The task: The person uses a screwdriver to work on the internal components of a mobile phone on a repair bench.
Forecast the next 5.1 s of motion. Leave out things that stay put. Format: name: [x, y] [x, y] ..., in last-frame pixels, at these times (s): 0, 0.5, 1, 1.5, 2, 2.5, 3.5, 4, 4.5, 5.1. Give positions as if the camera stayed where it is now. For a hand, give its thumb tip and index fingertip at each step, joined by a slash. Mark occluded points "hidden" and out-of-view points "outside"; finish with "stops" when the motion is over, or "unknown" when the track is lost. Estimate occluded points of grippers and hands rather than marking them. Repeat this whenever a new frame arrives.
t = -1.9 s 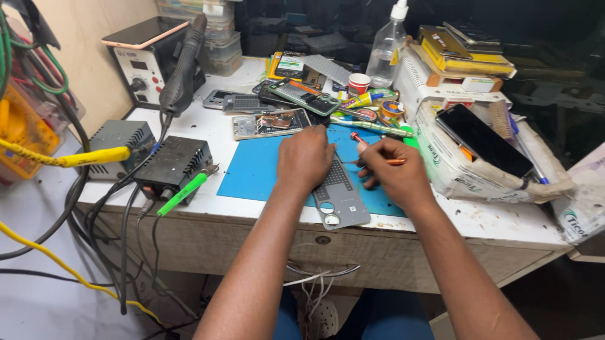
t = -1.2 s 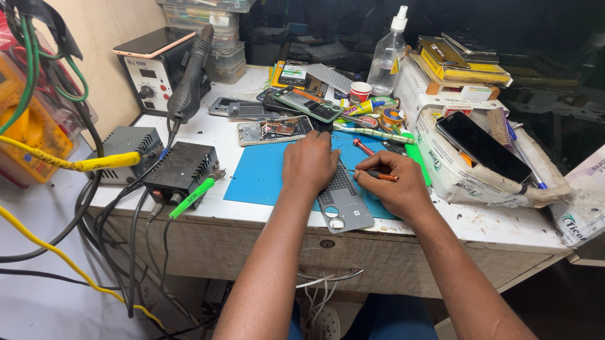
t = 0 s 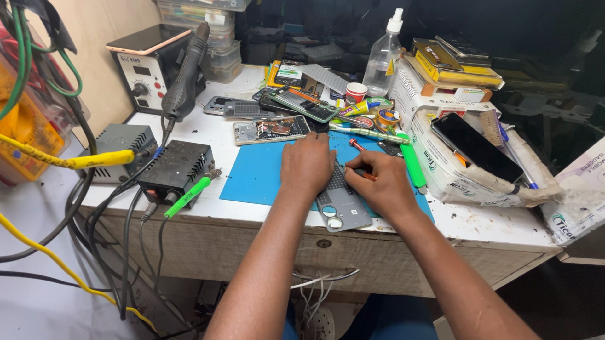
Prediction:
orange precision screwdriver: [362, 173] [378, 168] [385, 161] [404, 158] [403, 156] [388, 162] [364, 178] stops
grey phone back cover: [340, 197] [338, 199] [338, 201] [343, 200] [337, 204] [327, 206] stops
left hand: [334, 154]/[322, 146] [336, 146]/[327, 145] [343, 156]/[342, 143] [344, 150]/[342, 152] [356, 153]/[353, 141] [330, 172]/[329, 164] stops
right hand: [347, 172]/[350, 166] [360, 161]/[362, 159] [363, 159]/[366, 150] [386, 147]/[384, 146] [389, 146]/[390, 143] [380, 144]/[365, 143] [345, 178]/[349, 179] stops

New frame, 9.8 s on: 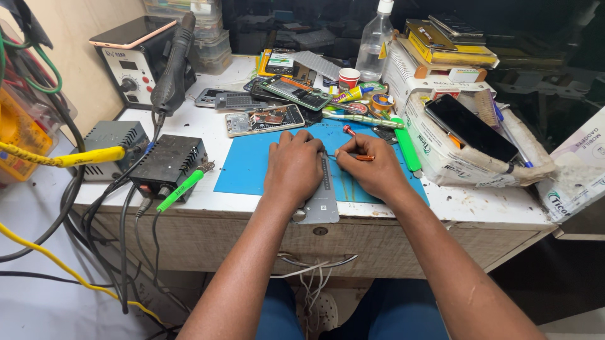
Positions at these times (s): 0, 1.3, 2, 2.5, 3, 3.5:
orange precision screwdriver: [354, 157] [357, 157] [357, 158] [356, 155] [347, 156] [345, 107]

